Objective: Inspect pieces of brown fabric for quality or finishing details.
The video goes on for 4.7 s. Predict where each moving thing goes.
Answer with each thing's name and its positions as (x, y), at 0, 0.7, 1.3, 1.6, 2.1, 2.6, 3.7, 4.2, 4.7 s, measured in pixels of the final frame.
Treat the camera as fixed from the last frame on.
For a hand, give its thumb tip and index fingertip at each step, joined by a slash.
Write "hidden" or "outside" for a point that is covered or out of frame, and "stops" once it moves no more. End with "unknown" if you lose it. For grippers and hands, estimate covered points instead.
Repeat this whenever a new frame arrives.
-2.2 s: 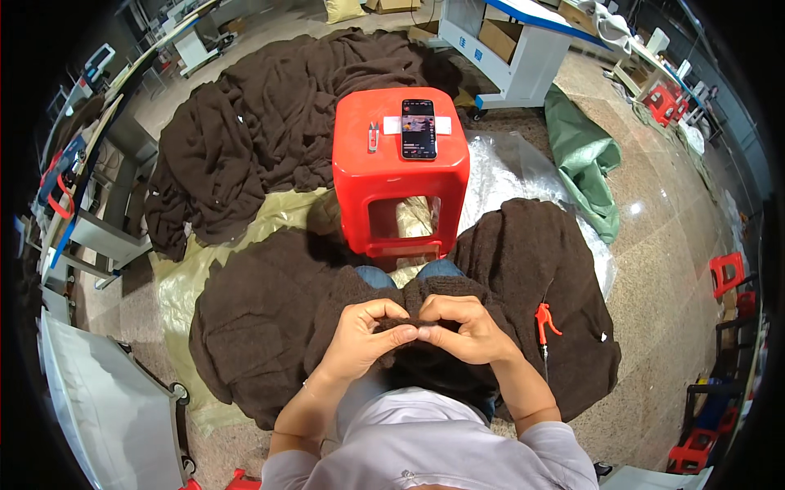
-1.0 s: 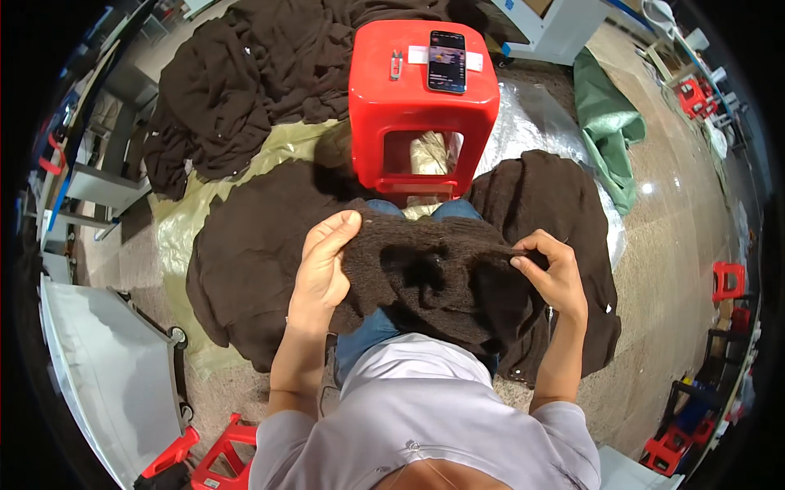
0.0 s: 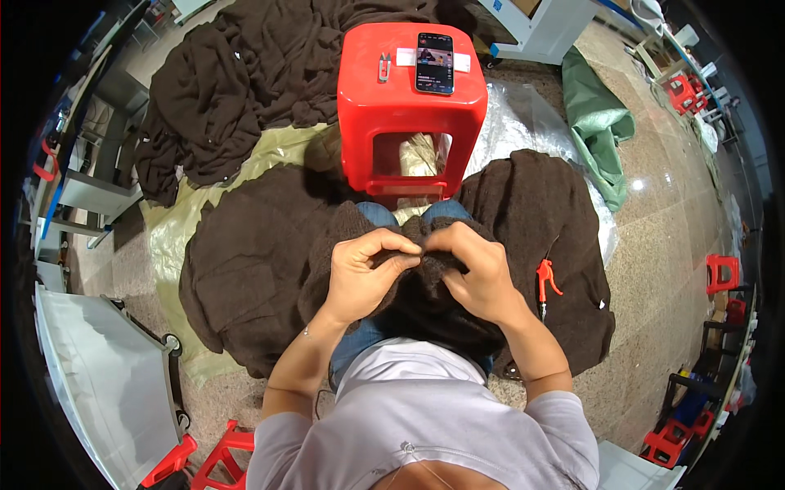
brown knitted cardigan: (420, 279) (409, 278) (417, 269) (417, 281) (414, 275) (428, 271) (413, 281) (409, 281) (402, 276)
left hand: (414, 257)/(415, 249) (405, 251)/(409, 241) (388, 262)/(387, 260) (414, 272)/(413, 263) (384, 245)/(388, 229) (332, 225)/(341, 215) (397, 261)/(393, 251) (393, 255)/(393, 246) (401, 258)/(396, 243)
right hand: (446, 260)/(428, 240) (428, 262)/(426, 244) (444, 256)/(439, 227) (426, 269)/(430, 265) (410, 278)/(415, 270) (520, 240)/(516, 217) (426, 265)/(412, 234) (414, 266)/(417, 248) (432, 260)/(416, 247)

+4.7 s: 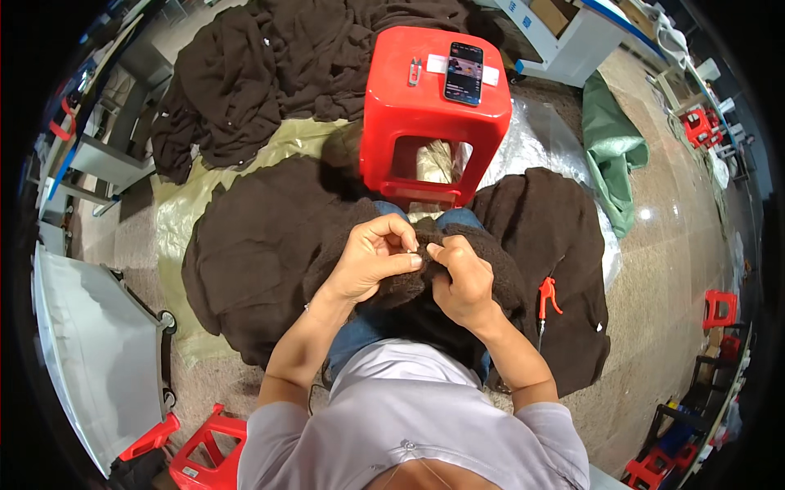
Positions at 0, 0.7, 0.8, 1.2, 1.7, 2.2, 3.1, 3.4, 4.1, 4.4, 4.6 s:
brown knitted cardigan: (415, 279) (415, 284) (415, 285) (413, 285) (415, 279) (279, 94) (225, 91) stops
brown knitted cardigan: (249, 251) (249, 251) (249, 251) (249, 251) (249, 251) (249, 251) (249, 251) (232, 282) (196, 310) (215, 286) (279, 259)
left hand: (418, 261)/(415, 246) (417, 259)/(425, 243) (413, 258)/(423, 246) (413, 256)/(420, 248) (406, 310)/(429, 253) unknown
right hand: (446, 266)/(434, 252) (450, 266)/(433, 247) (446, 268)/(430, 249) (429, 263)/(423, 259) (430, 293)/(422, 289) (456, 230)/(462, 205) (422, 290)/(420, 284) (417, 297)/(415, 291) (381, 303)/(376, 278) (335, 287)/(339, 257) (408, 243)/(399, 233)

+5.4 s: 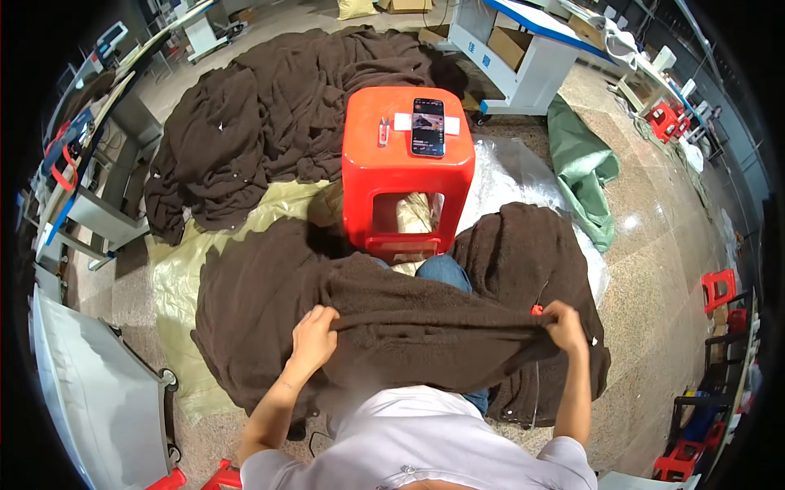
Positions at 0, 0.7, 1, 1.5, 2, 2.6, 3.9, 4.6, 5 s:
brown knitted cardigan: (380, 328) (380, 330) (430, 338) (435, 328) (394, 288) (410, 276) (400, 285) (391, 280) (391, 293)
left hand: (331, 332)/(337, 317) (303, 399)/(306, 381) (456, 343)/(505, 300) (416, 325)/(411, 315) (377, 316)/(382, 305) (386, 312)/(384, 304) (384, 317)/(380, 309) (387, 310)/(389, 301) (364, 305)/(366, 297)
right hand: (548, 323)/(547, 314) (533, 358)/(534, 352) (602, 346)/(605, 335) (563, 325)/(567, 311) (394, 350)/(388, 337) (395, 345)/(392, 334) (399, 333)/(404, 324) (404, 314)/(413, 311) (452, 283)/(455, 275)

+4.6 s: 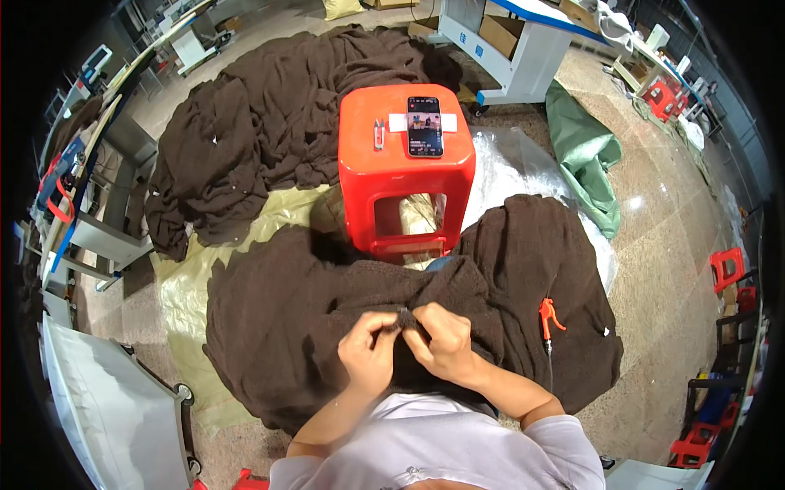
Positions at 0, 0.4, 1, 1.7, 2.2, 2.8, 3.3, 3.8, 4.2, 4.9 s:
brown knitted cardigan: (386, 321) (389, 323) (393, 329) (392, 329) (392, 327) (388, 331) (393, 337) (394, 337) (395, 333) (390, 329)
left hand: (393, 322)/(394, 314) (370, 317)/(372, 310) (402, 331)/(399, 321) (389, 316)/(392, 306) (383, 314)/(383, 297) (348, 293)/(349, 284) (370, 286)/(378, 279) (404, 304)/(401, 294) (402, 330)/(398, 321) (396, 321)/(393, 316)
right hand: (410, 326)/(419, 323) (457, 290)/(460, 282) (414, 322)/(417, 317) (403, 327)/(410, 324) (396, 316)/(401, 298) (450, 307)/(450, 288) (497, 290)/(493, 275) (418, 311)/(417, 308) (424, 331)/(408, 309) (412, 335)/(419, 321)

